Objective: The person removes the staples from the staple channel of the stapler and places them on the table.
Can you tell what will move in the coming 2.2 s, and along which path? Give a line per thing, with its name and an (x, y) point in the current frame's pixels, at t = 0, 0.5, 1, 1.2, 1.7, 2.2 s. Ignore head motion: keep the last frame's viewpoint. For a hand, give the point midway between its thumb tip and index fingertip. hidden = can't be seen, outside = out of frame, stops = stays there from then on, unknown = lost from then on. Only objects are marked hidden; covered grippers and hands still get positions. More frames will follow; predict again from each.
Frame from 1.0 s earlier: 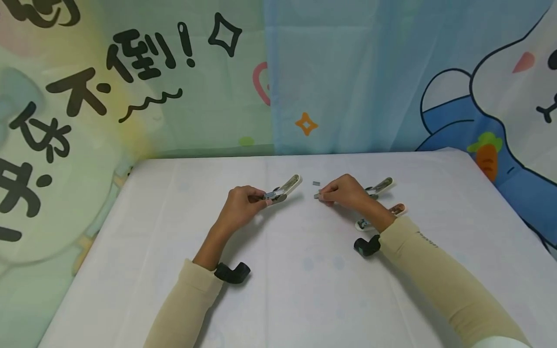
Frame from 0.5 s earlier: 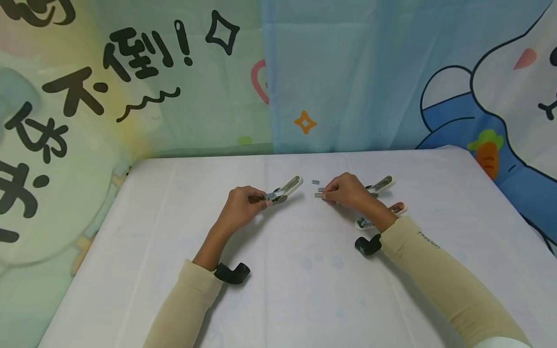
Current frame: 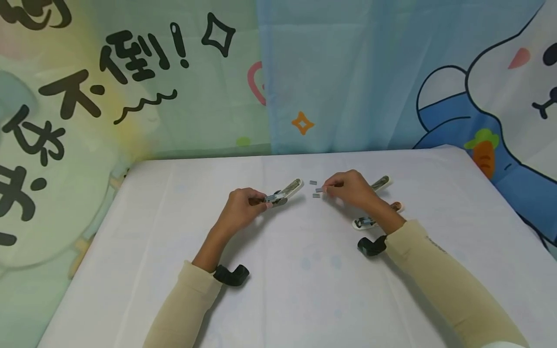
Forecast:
white and green stapler: (285, 194) (298, 197) (325, 216) (336, 220) (361, 232) (381, 238)
left hand: (281, 201) (294, 206) (317, 223) (328, 229) (348, 242) (367, 246)
right hand: (333, 188) (325, 188) (350, 205) (361, 209) (383, 221) (405, 226)

